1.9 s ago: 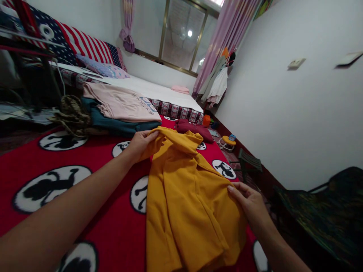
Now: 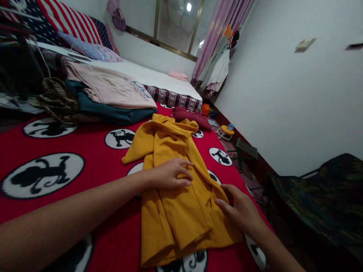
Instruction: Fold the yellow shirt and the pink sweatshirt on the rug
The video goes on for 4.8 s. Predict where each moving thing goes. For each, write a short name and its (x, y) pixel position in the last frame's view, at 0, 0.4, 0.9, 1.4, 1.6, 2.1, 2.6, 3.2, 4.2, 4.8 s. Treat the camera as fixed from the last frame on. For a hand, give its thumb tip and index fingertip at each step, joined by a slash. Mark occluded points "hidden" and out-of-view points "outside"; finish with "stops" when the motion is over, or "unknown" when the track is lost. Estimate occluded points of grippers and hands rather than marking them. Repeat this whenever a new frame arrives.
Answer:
yellow shirt: (180, 189) (179, 179) (175, 172) (172, 172) (168, 172) (175, 171) (175, 164) (174, 171) (171, 169) (171, 169)
left hand: (189, 182)/(193, 180) (172, 154)/(178, 152) (160, 107)/(164, 104) (148, 91)/(156, 90) (123, 120)/(128, 123) (175, 154)/(176, 149) (177, 160)/(183, 148) (176, 159)/(183, 149) (151, 156)/(158, 156) (151, 157)/(154, 154)
right hand: (218, 197)/(218, 191) (221, 190)/(218, 195) (218, 191)/(215, 197) (213, 208)/(208, 202) (197, 206)/(192, 199) (190, 119)/(190, 114) unknown

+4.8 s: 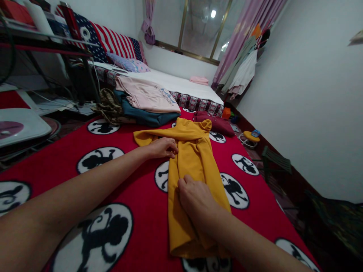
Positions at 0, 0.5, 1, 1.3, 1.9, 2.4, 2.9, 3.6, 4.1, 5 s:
yellow shirt: (194, 170) (192, 164) (191, 180) (193, 188) (191, 176) (185, 173) (193, 197) (194, 186) (194, 180) (194, 170)
left hand: (175, 157)/(178, 155) (169, 148)/(167, 147) (187, 179)/(186, 180) (190, 179)/(194, 176) (168, 145)/(174, 140) (146, 134)/(143, 134) (219, 194)/(230, 186) (185, 177)/(194, 177) (193, 150)/(189, 149) (191, 142)/(193, 145)
right hand: (184, 189)/(180, 191) (177, 185)/(173, 185) (203, 199)/(197, 200) (236, 252)/(221, 224) (211, 178)/(208, 166) (190, 157)/(194, 146) (226, 147)/(216, 146) (206, 153)/(206, 150) (215, 156)/(213, 151) (206, 127)/(205, 128)

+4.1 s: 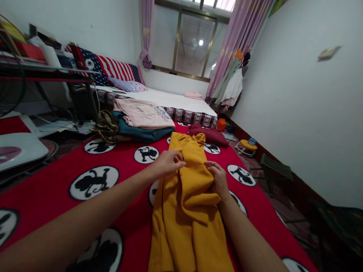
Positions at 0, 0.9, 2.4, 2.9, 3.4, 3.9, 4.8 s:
yellow shirt: (188, 195) (190, 184) (187, 194) (185, 192) stops
left hand: (186, 164)/(182, 163) (185, 156)/(186, 158) (176, 156)/(182, 154) (177, 157)/(183, 156) (167, 171)/(180, 171) (162, 202)/(165, 211) (182, 152)/(180, 152)
right hand: (208, 169)/(206, 164) (199, 140)/(199, 141) (214, 193)/(201, 195) (198, 250)/(184, 252) (219, 204)/(205, 196) (205, 224)/(195, 209) (209, 259)/(190, 231)

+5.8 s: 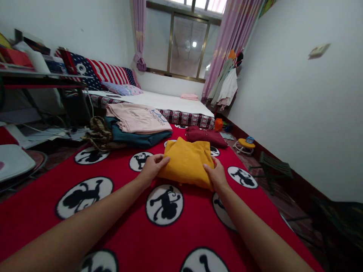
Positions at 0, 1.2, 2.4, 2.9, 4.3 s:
yellow shirt: (186, 162) (183, 172) (189, 176) (188, 182) (184, 144)
left hand: (172, 159)/(170, 162) (182, 156)/(181, 149) (183, 161)/(187, 163) (187, 162)/(201, 152) (174, 131)/(168, 117)
right hand: (204, 163)/(209, 154) (192, 157)/(194, 151) (211, 153)/(209, 145) (195, 147)/(195, 147) (205, 136)/(212, 126)

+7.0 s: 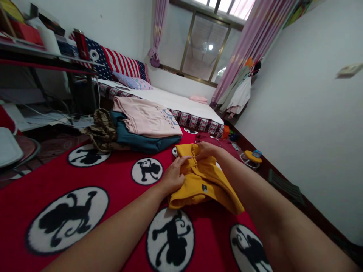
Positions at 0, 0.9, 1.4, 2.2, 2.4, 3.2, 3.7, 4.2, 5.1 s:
yellow shirt: (200, 179) (214, 119) (216, 141) (223, 146) stops
pink sweatshirt: (147, 117) (147, 117) (147, 117) (147, 117) (147, 117) (154, 117) (165, 112) (178, 209) (211, 205)
left hand: (182, 175)/(191, 157) (173, 153)/(165, 147) (177, 155)/(169, 147) (180, 159)/(173, 148) (176, 161)/(173, 148) (159, 123)/(148, 121) (198, 140)/(198, 144) (163, 182)/(170, 174) (193, 201)/(193, 180)
right hand: (196, 161)/(194, 151) (224, 104)/(228, 106) (224, 137)/(229, 135) (188, 159)/(192, 152) (185, 176)/(190, 164) (188, 184)/(189, 175) (215, 173)/(208, 170) (203, 180)/(202, 163) (250, 170)/(246, 170)

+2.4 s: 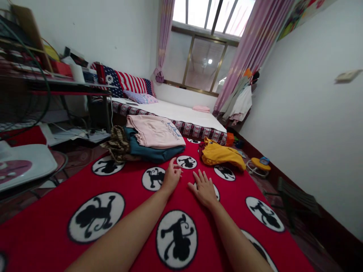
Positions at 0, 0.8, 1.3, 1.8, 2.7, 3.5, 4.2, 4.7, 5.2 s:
pink sweatshirt: (156, 131) (159, 131) (167, 130) (179, 204) (208, 204) (191, 210) (192, 206) (202, 207) (196, 194)
left hand: (180, 169)/(177, 158) (165, 135)/(156, 135) (197, 151)/(198, 154) (169, 185)/(174, 178) (193, 202)/(194, 185) (149, 173)/(145, 173) (206, 236)/(239, 245) (214, 168)/(218, 164) unknown
right hand: (189, 183)/(194, 172) (192, 190)/(192, 182) (215, 179)/(209, 177) (202, 185)/(202, 171) (246, 176)/(243, 176) (235, 176)/(238, 171) (232, 190)/(232, 195) (241, 173)/(239, 172) (235, 171)/(229, 168)

